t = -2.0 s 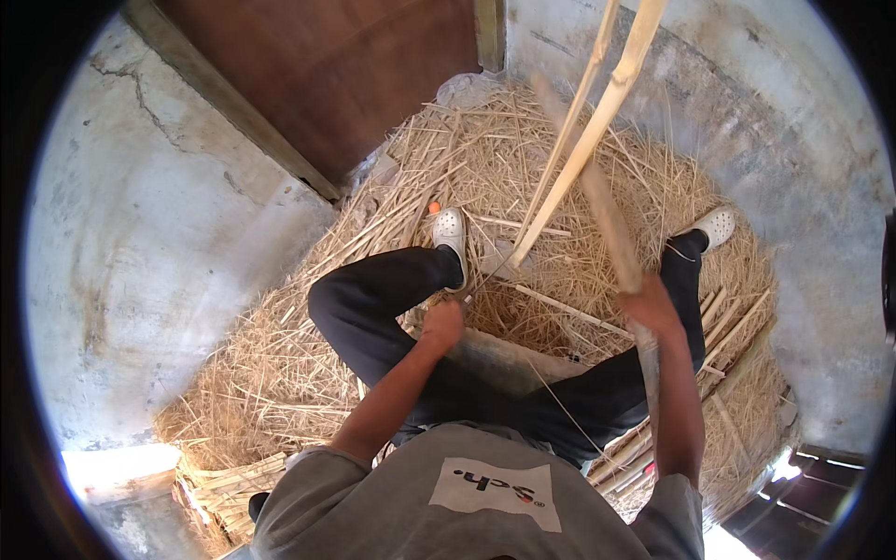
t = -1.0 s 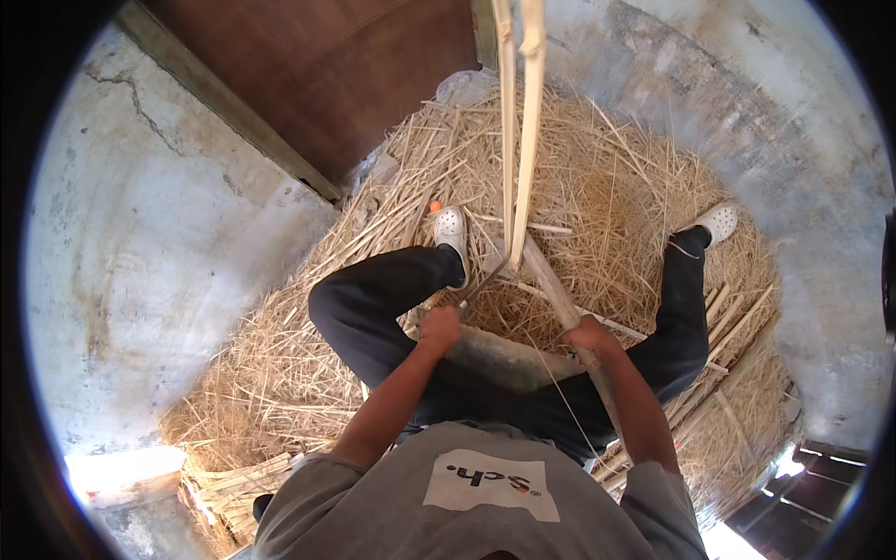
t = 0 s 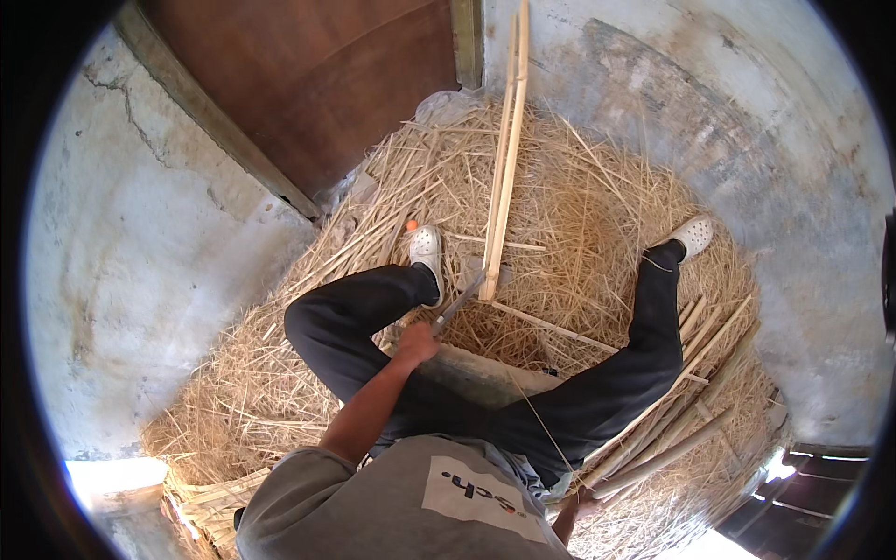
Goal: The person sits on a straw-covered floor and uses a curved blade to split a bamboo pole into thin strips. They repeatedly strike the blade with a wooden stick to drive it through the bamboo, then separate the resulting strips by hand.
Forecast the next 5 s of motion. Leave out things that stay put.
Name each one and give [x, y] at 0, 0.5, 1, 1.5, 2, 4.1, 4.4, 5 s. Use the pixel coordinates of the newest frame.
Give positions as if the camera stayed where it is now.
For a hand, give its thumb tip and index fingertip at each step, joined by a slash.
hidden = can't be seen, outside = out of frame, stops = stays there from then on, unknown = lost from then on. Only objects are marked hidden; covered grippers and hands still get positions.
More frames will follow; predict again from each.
machete with curved wooden handle: [458, 304] [496, 313] [527, 329] [519, 339] [539, 351] [526, 312] [536, 330] [493, 335]
split bamboo strips: [507, 161] [497, 191] [503, 187] [498, 197] [485, 151] [467, 126] [412, 113] [456, 120]
left hand: [439, 337]/[427, 335] [508, 330]/[506, 338] [500, 330]/[506, 340] [508, 233]/[499, 249] [506, 186]/[507, 192] [522, 187]/[522, 181] [440, 134]/[469, 121] [465, 80]/[474, 110]
right hand: [590, 485]/[608, 490] [630, 460]/[631, 466] [524, 354]/[522, 354] [525, 385]/[529, 385] [538, 400]/[551, 391] [522, 353]/[530, 344] [529, 360]/[538, 353] [496, 394]/[500, 390]

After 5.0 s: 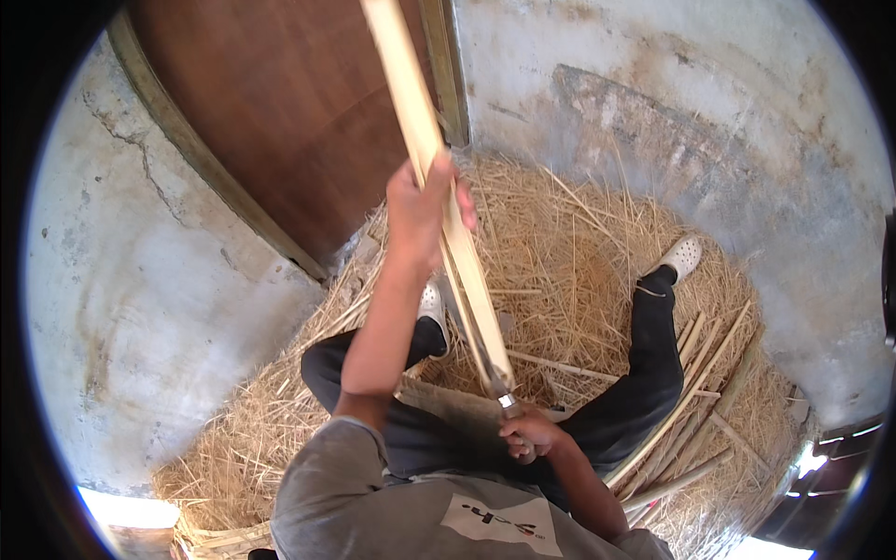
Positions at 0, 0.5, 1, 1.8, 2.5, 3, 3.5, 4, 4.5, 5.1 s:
machete with curved wooden handle: [494, 375] [493, 348] [529, 381] [707, 453] [699, 521] [643, 509] [635, 359] [476, 281] [467, 273] [456, 269]
split bamboo strips: [437, 182] [428, 153] [377, 128] [518, 199] [706, 374] [683, 388] [683, 388] [672, 380] [700, 386] [695, 396]
left hand: [435, 148]/[447, 173] [438, 96]/[440, 116] [349, 47]/[359, 66] [513, 137]/[507, 171] [709, 383]/[699, 401] [664, 447]/[652, 443] [644, 385]/[644, 391] [496, 301]/[504, 299] [489, 293]/[497, 289] [479, 290]/[484, 286]
right hand: [501, 429]/[505, 426] [497, 399]/[506, 391] [526, 395]/[534, 398] [642, 496]/[645, 498] [635, 542]/[636, 546] [611, 515]/[611, 520] [623, 450]/[643, 444] [624, 458]/[635, 461] [628, 460]/[635, 466] [597, 480]/[618, 487]

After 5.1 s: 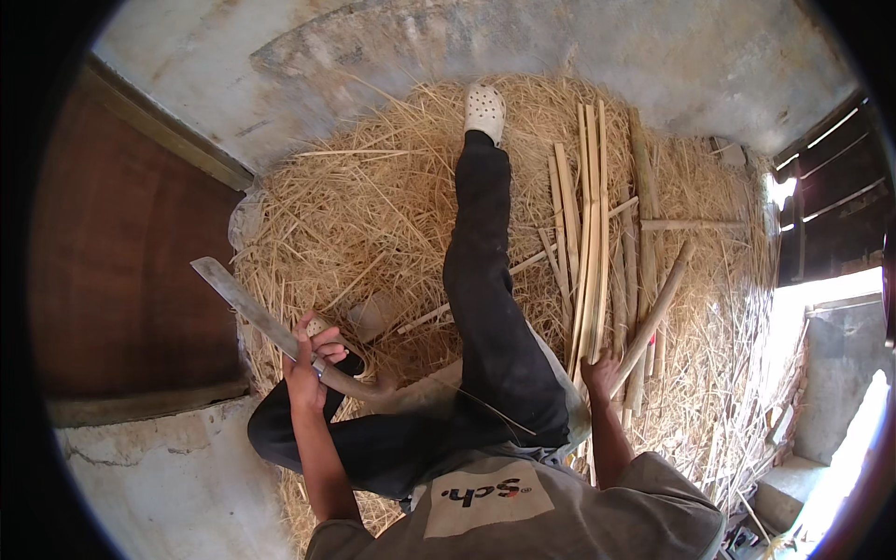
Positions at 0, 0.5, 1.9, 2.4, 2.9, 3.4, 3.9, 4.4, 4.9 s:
machete with curved wooden handle: [273, 329] [283, 328] [315, 320] [319, 330] [323, 329] [333, 342] [250, 369] [234, 406] [233, 415]
thick wooden stick: [647, 329] [653, 350] [626, 312] [539, 398] stops
round bamboo pole: [648, 231] [648, 231] [648, 231] [651, 250] [646, 243] [618, 85] [215, 18] [234, 139] [252, 146]
left hand: [300, 330]/[310, 315] [309, 326]/[319, 309] [339, 330]/[356, 322] [345, 340]/[363, 335] [355, 342]/[368, 333] [367, 363]/[382, 344] [293, 390]/[314, 362] [272, 419]/[289, 391] [267, 422]/[285, 393]
right hand: [585, 358]/[610, 349] [619, 370]/[634, 372] [590, 342]/[601, 337] [631, 360]/[641, 359] [609, 379]/[617, 373] [559, 257]/[573, 242] [324, 241]/[337, 203] [346, 305]/[353, 279] [309, 317]/[319, 299]

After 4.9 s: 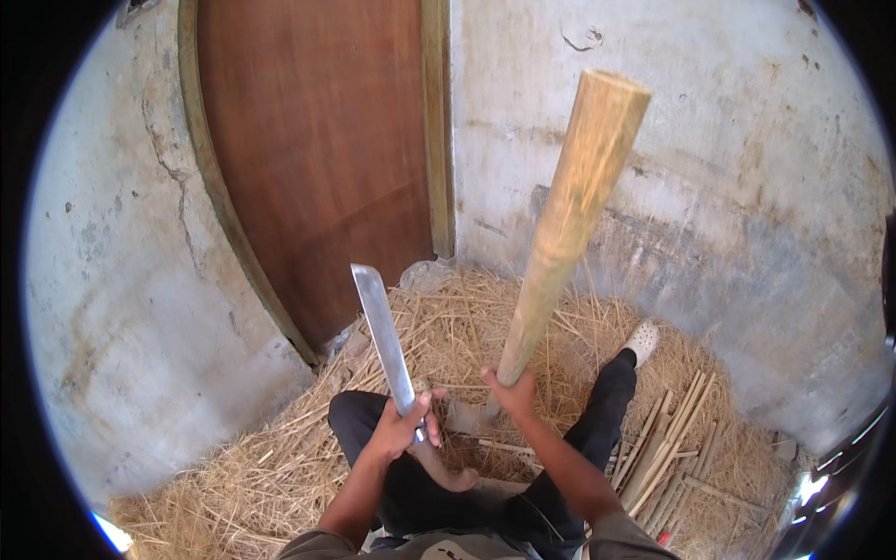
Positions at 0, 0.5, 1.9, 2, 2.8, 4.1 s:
machete with curved wooden handle: [395, 367] [378, 303] [449, 140] [443, 135] [598, 114] [676, 219]
round bamboo pole: [554, 259] [541, 278] [486, 260] [483, 263] [504, 242] [535, 252]
left hand: [428, 394]/[441, 393] [428, 338]/[442, 337] [494, 162]/[517, 176] [494, 162]/[517, 177] [547, 194]/[514, 156] [558, 250]/[550, 239]
right hand: [483, 372]/[493, 369] [496, 335]/[507, 333] [471, 326]/[486, 301] [476, 336]/[490, 308] [579, 240]/[591, 229] [703, 389]/[705, 376]

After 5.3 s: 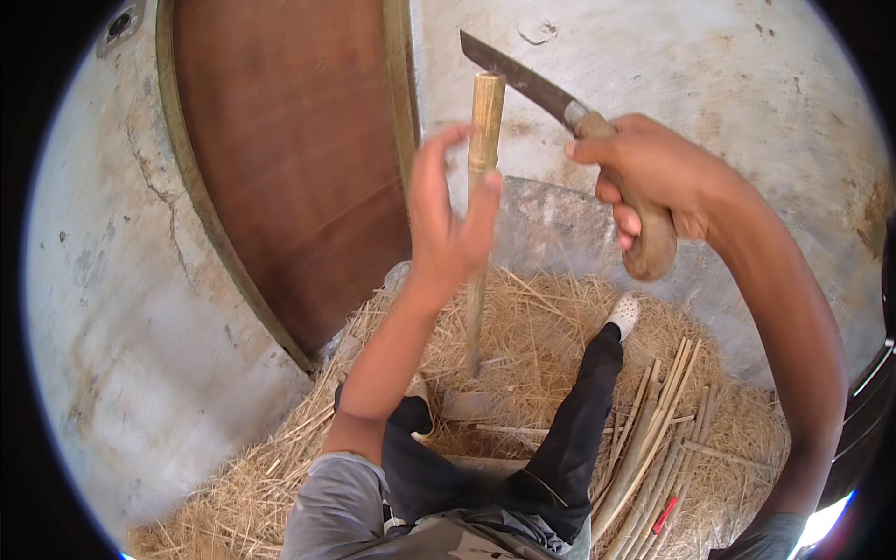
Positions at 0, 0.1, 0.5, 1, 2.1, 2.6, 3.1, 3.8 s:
machete with curved wooden handle: [549, 95] [536, 88] [534, 90] [562, 86] [489, 59] [486, 69] [444, 72] [429, 87]
round bamboo pole: [480, 224] [471, 227] [469, 219] [491, 157] [421, 200] [495, 224] [478, 214] [474, 218]
left hand: [505, 177]/[456, 122] [486, 115]/[445, 82] [501, 107]/[487, 108] [559, 204]/[512, 110] [636, 97]/[593, 36] [465, 95]/[426, 82] [251, 228]/[323, 152] [235, 148]/[320, 159]
right hand: [579, 149]/[597, 167] [566, 135]/[582, 151] [571, 141]/[590, 153] [608, 138]/[621, 152] [539, 55]/[549, 99] [559, 191]/[591, 166] [449, 160]/[467, 151] [440, 160]/[464, 150]

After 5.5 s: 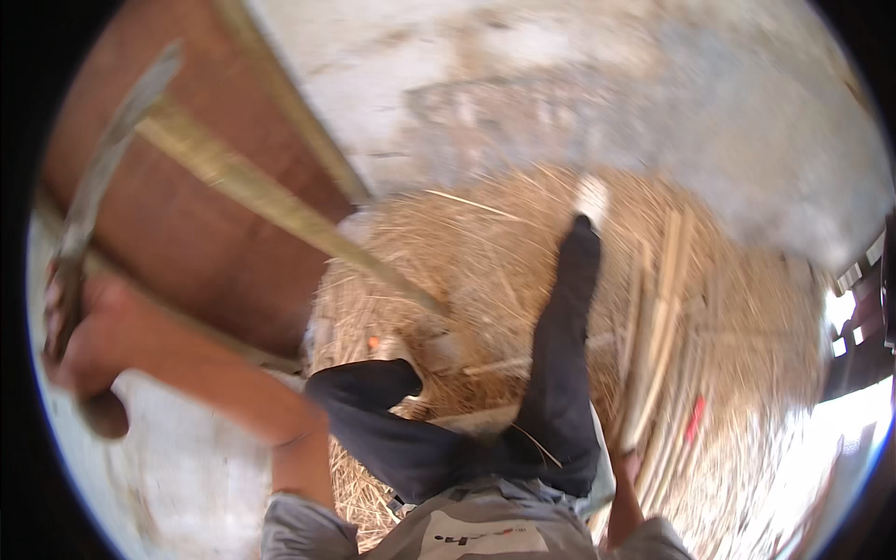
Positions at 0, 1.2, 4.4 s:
thick wooden stick: [638, 399] [859, 202] hidden
round bamboo pole: hidden [229, 218] [201, 235]

